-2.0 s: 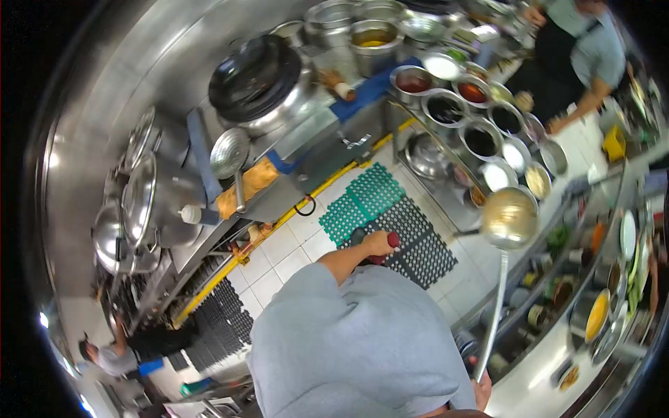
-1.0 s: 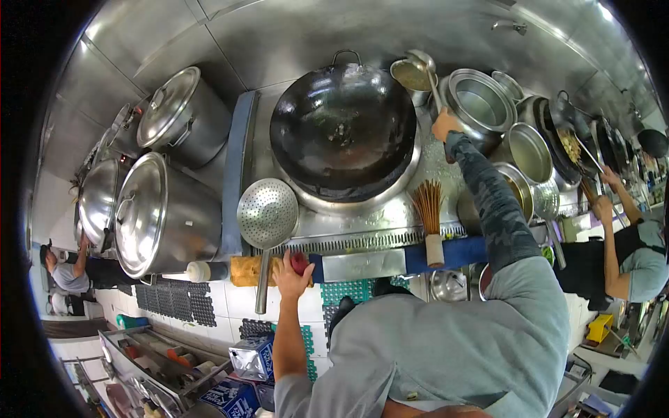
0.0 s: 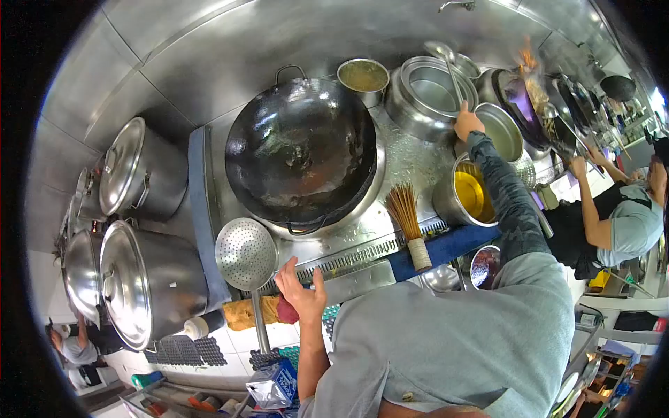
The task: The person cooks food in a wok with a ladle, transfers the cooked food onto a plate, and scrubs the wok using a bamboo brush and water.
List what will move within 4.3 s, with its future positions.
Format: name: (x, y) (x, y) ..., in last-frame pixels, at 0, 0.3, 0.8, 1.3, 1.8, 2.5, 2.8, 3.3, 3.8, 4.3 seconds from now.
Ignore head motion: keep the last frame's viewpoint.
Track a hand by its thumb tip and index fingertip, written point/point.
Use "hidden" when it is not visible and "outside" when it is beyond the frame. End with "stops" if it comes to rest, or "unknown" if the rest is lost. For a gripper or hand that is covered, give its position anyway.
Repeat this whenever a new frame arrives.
long steel ladle with wooden grip: (453, 79) (454, 111) (381, 203) (404, 171) (467, 117) (380, 195) (301, 183) (223, 185) (246, 204) (246, 202)
bamboo wok brush: (409, 225) (409, 225) (409, 225) (409, 225) (409, 225) (409, 225) (409, 225) (425, 221) (303, 173) (310, 182)
left hand: (315, 270)/(295, 257) (323, 228)/(320, 222) (315, 235)/(315, 237) (317, 234)/(315, 231) (320, 233)/(319, 235) (356, 281)/(352, 263) (299, 272)/(299, 269) (211, 245)/(200, 247) (221, 223)/(201, 227) (217, 227)/(197, 228)
right hand: (457, 117)/(462, 103) (467, 121)/(464, 123) (435, 258)/(413, 242) (435, 256)/(437, 221) (482, 131)/(483, 136) (394, 261)/(397, 231) (369, 255)/(372, 233) (422, 249)/(426, 231) (322, 179)/(320, 176) (327, 179)/(323, 177)

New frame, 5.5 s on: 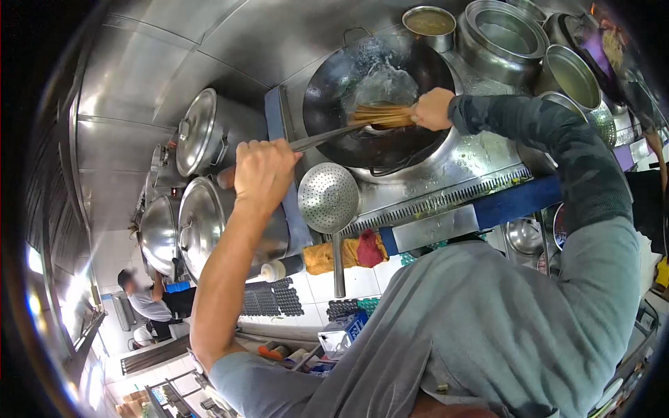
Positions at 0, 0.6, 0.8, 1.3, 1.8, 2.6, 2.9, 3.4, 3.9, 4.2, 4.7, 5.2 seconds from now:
long steel ladle with wooden grip: (322, 138) (320, 135) (325, 137) (328, 163) (323, 169) (316, 200) (318, 205) (438, 86) (519, 153) (515, 133) stops
bamboo wok brush: (392, 116) (396, 80) (399, 80) (394, 100) (396, 110) (395, 109) (388, 116) (476, 133) (509, 160) (473, 131) (431, 103) (388, 96)
dark red cloth: (369, 250) (369, 250) (369, 250) (369, 250) (369, 250) (369, 250) (369, 250) (369, 250) (367, 246) (367, 243) (365, 239) (335, 258)
left hand: (297, 157)/(275, 155) (283, 153)/(275, 150) (289, 158)/(279, 156) (304, 214)/(290, 225) (310, 224)/(305, 235) (315, 247)/(327, 270) (336, 247)/(354, 264) (424, 188)/(421, 165) (491, 206)/(495, 196) (404, 219)/(382, 201) (373, 240)/(355, 233) (347, 259)/(339, 248)
right hand: (424, 108)/(425, 104) (424, 95)/(423, 91) (426, 105)/(424, 100) (410, 87)/(406, 81) (426, 107)/(419, 99) (398, 104)/(401, 110) (403, 123)/(395, 114) (487, 170)/(484, 157) (512, 231)/(532, 189) (431, 132)/(427, 121) (435, 110)/(434, 105) (390, 114)/(395, 105)

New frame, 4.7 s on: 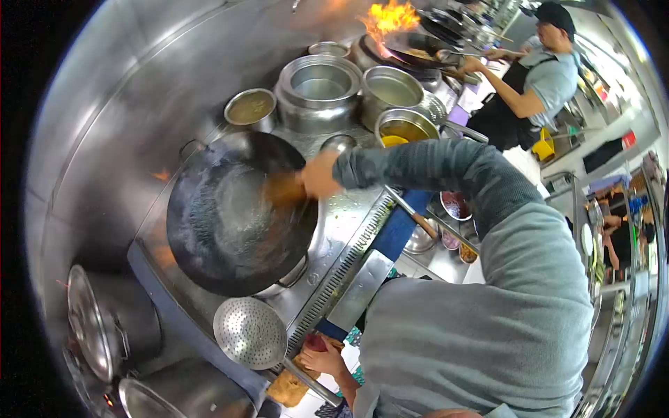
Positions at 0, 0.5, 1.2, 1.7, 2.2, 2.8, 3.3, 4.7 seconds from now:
bamboo wok brush: (293, 187) (246, 205) (271, 162) (218, 183) (268, 212) (204, 206) (200, 215) (261, 238)
dark red cloth: (316, 343) (313, 377) (309, 401) (300, 406) (292, 402) (301, 396) (291, 404) outside
left hand: (322, 338)/(303, 345) (324, 369)/(307, 366) (308, 388)/(286, 381) (304, 397)/(282, 392) (300, 390)/(276, 388) (298, 397)/(286, 381) (300, 398)/(279, 392) (312, 404)/(284, 401)
right hand: (303, 191)/(299, 187) (263, 219)/(261, 208) (284, 173)/(287, 169) (240, 191)/(238, 185) (284, 196)/(283, 191) (228, 220)/(227, 211) (231, 223)/(229, 218) (268, 223)/(262, 219)

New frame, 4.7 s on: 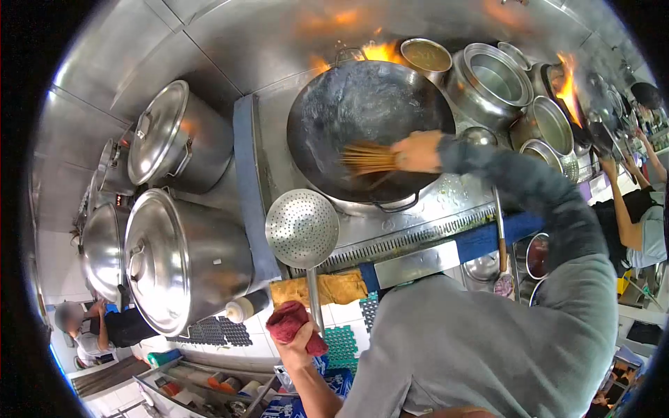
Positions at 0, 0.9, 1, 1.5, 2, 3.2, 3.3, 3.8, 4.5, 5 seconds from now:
large black wok: (370, 132) (370, 132) (370, 132) (369, 132) (355, 152) (433, 159) (408, 147) (367, 136) (367, 135) hidden
bamboo wok brush: (383, 158) (365, 166) (410, 168) (461, 219) (482, 226) (394, 204) (387, 195) hidden (380, 35) (394, 14)
dark red cloth: (294, 325) (369, 274) (379, 260) (385, 208) (306, 237) (370, 282) (348, 271) (347, 230) (391, 209) (419, 248)
left hand: (315, 320)/(293, 300) (364, 262)/(366, 252) (356, 247)/(379, 242) (384, 196)/(379, 197) (314, 228)/(310, 224) (375, 282)/(365, 263) (354, 274)/(342, 254) (347, 217)/(341, 217) (393, 198)/(388, 199) (432, 237)/(420, 228)
right hand: (399, 150)/(394, 144) (387, 165)/(381, 154) (439, 173)/(430, 161) (484, 242)/(485, 225) (488, 265)/(481, 255) (418, 240)/(407, 218) (411, 230)/(401, 211) unknown

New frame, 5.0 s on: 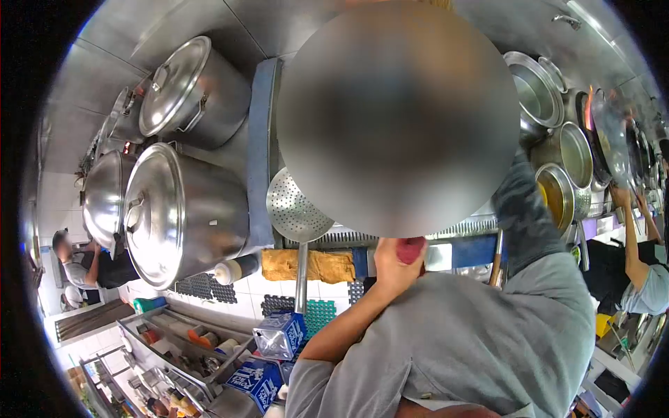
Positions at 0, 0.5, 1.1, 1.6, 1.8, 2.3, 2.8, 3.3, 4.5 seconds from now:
large black wok: hidden hidden (393, 114) (410, 155) (412, 156) (398, 112) stops
bamboo wok brush: (437, 4) (420, 48) (395, 114) (515, 151) (478, 213) (477, 218) stops
dark red cloth: (410, 249) (416, 230) (422, 209) (396, 240) (376, 241) (356, 188) (316, 231) (341, 249) hidden
left hand: (425, 241)/(415, 229) (431, 219)/(427, 200) (425, 214)/(420, 196) (425, 252)/(419, 236) (413, 256)/(407, 241) (396, 202)/(392, 187) (378, 247)/(370, 230) (355, 261)/(339, 248) outside
right hand: (427, 65)/(433, 56) (454, 56)/(467, 49) (410, 117)/(408, 105) (511, 189)/(530, 174) (479, 238)/(491, 227) (429, 275)/(432, 268) (436, 265)/(438, 259) (421, 334)/(424, 330) outside

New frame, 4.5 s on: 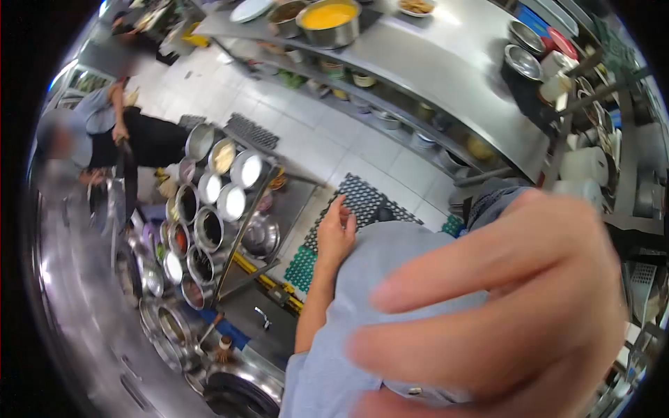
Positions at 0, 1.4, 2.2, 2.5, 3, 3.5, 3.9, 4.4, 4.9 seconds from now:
left hand: (351, 216)/(343, 197) (394, 54)/(391, 42) (394, 56)/(390, 47) (396, 54)/(393, 46) (396, 53)/(393, 44) (395, 54)/(390, 47) (396, 55)/(392, 46) (397, 54)/(393, 46) (392, 55)/(387, 45)
right hand: (468, 397)/(475, 392) (527, 141)/(536, 152) (528, 143)/(538, 153) (526, 142)/(537, 151) (524, 141)/(535, 150) (527, 143)/(538, 153) (525, 144)/(536, 153) (521, 142)/(528, 149) (525, 145)/(535, 155)

